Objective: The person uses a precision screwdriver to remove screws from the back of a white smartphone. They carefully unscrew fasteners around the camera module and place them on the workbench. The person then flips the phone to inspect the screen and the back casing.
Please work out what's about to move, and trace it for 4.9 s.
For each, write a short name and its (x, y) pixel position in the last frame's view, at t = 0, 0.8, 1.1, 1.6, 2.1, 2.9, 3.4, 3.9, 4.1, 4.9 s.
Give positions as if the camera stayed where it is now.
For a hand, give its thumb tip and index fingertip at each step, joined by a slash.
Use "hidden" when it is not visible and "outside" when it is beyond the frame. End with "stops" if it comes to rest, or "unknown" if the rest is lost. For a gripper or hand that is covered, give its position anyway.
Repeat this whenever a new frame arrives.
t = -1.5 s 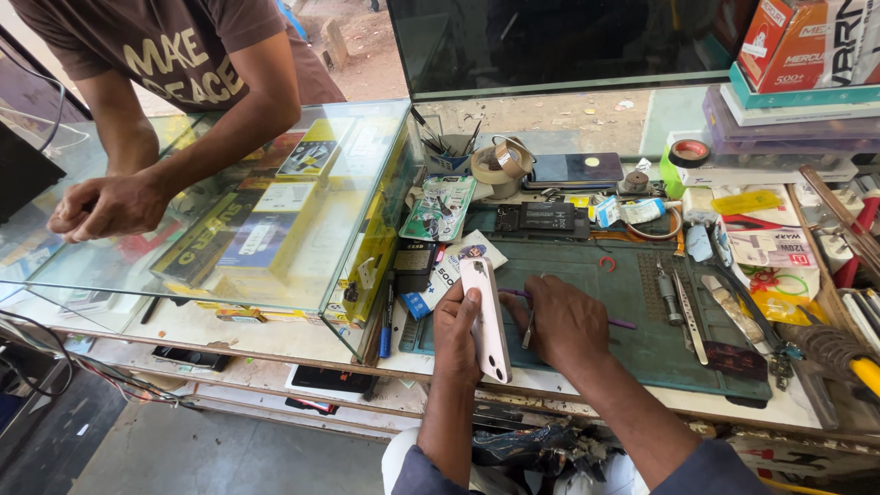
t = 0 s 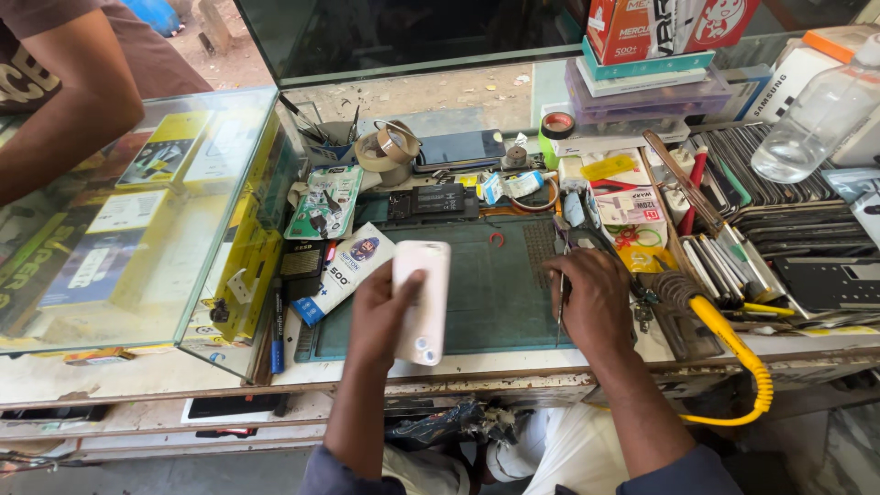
pale pinkish-white smartphone: (421, 302) (491, 292) (498, 289) stops
thin metal pry tool: (561, 296) (570, 293) (569, 293) (609, 295) (613, 321) (615, 320) (591, 315) (569, 310) stops
left hand: (422, 273)/(423, 265) (513, 293)/(517, 266) (519, 305)/(513, 266) (485, 306)/(473, 251) (398, 299)/(430, 244) (379, 299)/(424, 263) (422, 292)/(446, 248) (503, 317)/(479, 266) (503, 318)/(481, 269) (498, 318)/(484, 287)
right hand: (557, 276)/(550, 265) (561, 270)/(556, 261) (556, 269)/(554, 261) (595, 266)/(585, 255) (578, 286)/(555, 275) (582, 280)/(551, 276) (838, 307)/(722, 261) (537, 291)/(529, 287) stops

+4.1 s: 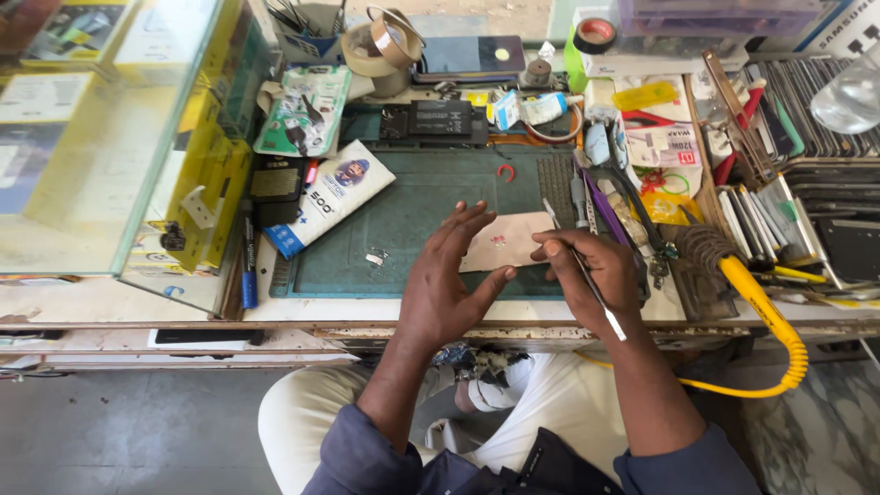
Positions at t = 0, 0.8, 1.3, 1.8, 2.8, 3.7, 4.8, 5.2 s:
thin metal pry tool: (584, 269) (583, 274) (589, 278) (592, 273) (635, 288) (621, 289) (613, 301) (609, 303)
left hand: (510, 274)/(490, 215) (505, 274)/(491, 237) (502, 274)/(494, 237) (499, 270)/(494, 240) (509, 282)/(500, 232) (527, 275)/(517, 206) (529, 270)/(516, 214) (533, 271)/(513, 213)
right hand: (548, 242)/(539, 236) (547, 248)/(537, 241) (551, 247)/(541, 234) (559, 243)/(549, 229) (592, 255)/(588, 240) (579, 265)/(578, 245) (567, 283)/(566, 272) (561, 285)/(566, 276)

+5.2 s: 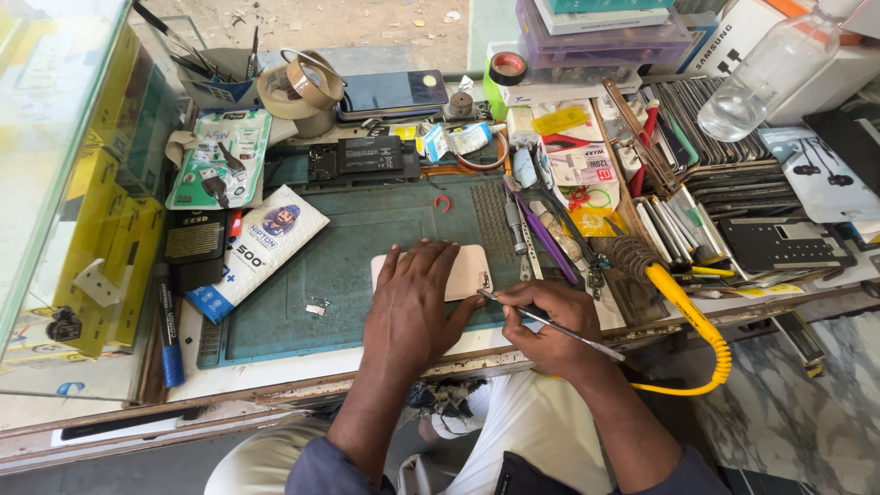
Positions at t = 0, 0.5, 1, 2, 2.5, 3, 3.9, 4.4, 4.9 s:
thin metal pry tool: (551, 323) (547, 333) (550, 329) (551, 329) (551, 322) (550, 321) (546, 333) (546, 331) (543, 339)

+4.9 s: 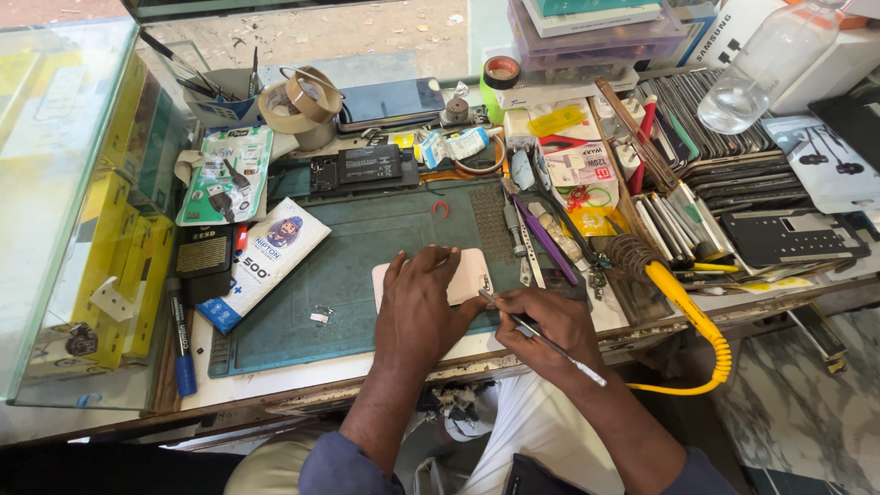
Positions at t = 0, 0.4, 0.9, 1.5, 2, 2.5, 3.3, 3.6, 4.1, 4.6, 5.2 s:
thin metal pry tool: (543, 338) (539, 343) (547, 331) (540, 344) (551, 329) (550, 326) (543, 331) (537, 342) (547, 321) (532, 332) (550, 325)
right hand: (502, 319)/(507, 304) (501, 321)/(507, 311) (504, 317)/(509, 303) (502, 323)/(507, 308) (508, 314)/(512, 297) (507, 311)/(510, 294) (504, 313)/(505, 294) (504, 323)/(505, 304) (508, 304)/(506, 285) (502, 311)/(503, 292) (508, 311)/(507, 293)

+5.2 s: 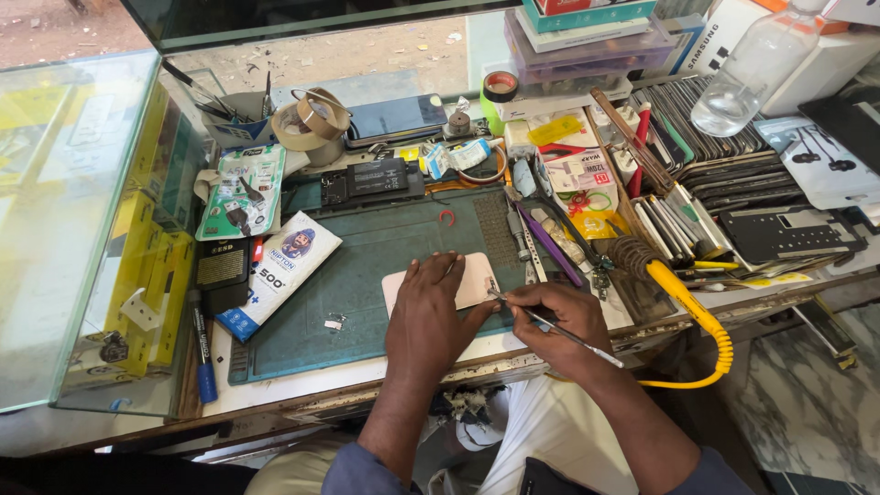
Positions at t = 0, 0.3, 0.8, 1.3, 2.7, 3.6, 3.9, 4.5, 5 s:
pale pinkish-white smartphone: (440, 287) (439, 286) (441, 287) (441, 288) (442, 288) (435, 286) (434, 285) (431, 283) (324, 252)
left hand: (492, 307)/(458, 259) (493, 308)/(459, 259) (493, 308)/(460, 258) (495, 308)/(461, 259) (292, 349)/(269, 274) (466, 309)/(439, 252) (468, 308)/(439, 242) (465, 312)/(452, 247) (352, 280)/(328, 232)

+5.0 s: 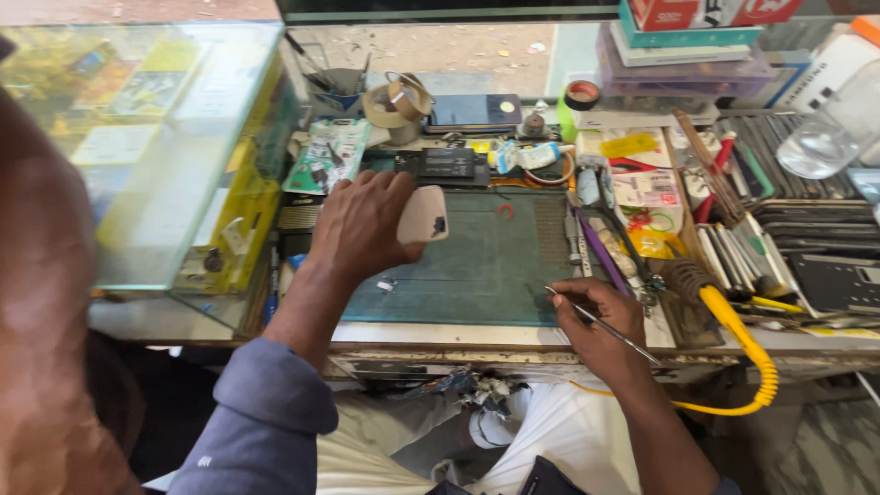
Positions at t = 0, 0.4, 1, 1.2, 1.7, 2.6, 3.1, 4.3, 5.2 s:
pale pinkish-white smartphone: (396, 214) (356, 247) (337, 242) (339, 235) (349, 226) (362, 218) (367, 213) (370, 202) (381, 207)
thin metal pry tool: (602, 325) (528, 302) (486, 284) (450, 320) (424, 335) (429, 323) (419, 300) (426, 275) (540, 280)
left hand: (416, 245)/(404, 197) (382, 256)/(375, 236) (371, 261)/(355, 229) (378, 254)/(351, 223) (380, 245)/(351, 216) (389, 240)/(362, 207) (395, 234)/(362, 198) (402, 221)/(365, 188) (408, 234)/(375, 198)
right hand: (556, 300)/(555, 285) (487, 272)/(475, 262) (453, 283)/(462, 233) (410, 327)/(436, 263) (391, 338)/(397, 274) (387, 340)/(399, 267) (381, 316)/(380, 263) (404, 288)/(418, 279) (498, 284)/(531, 247)

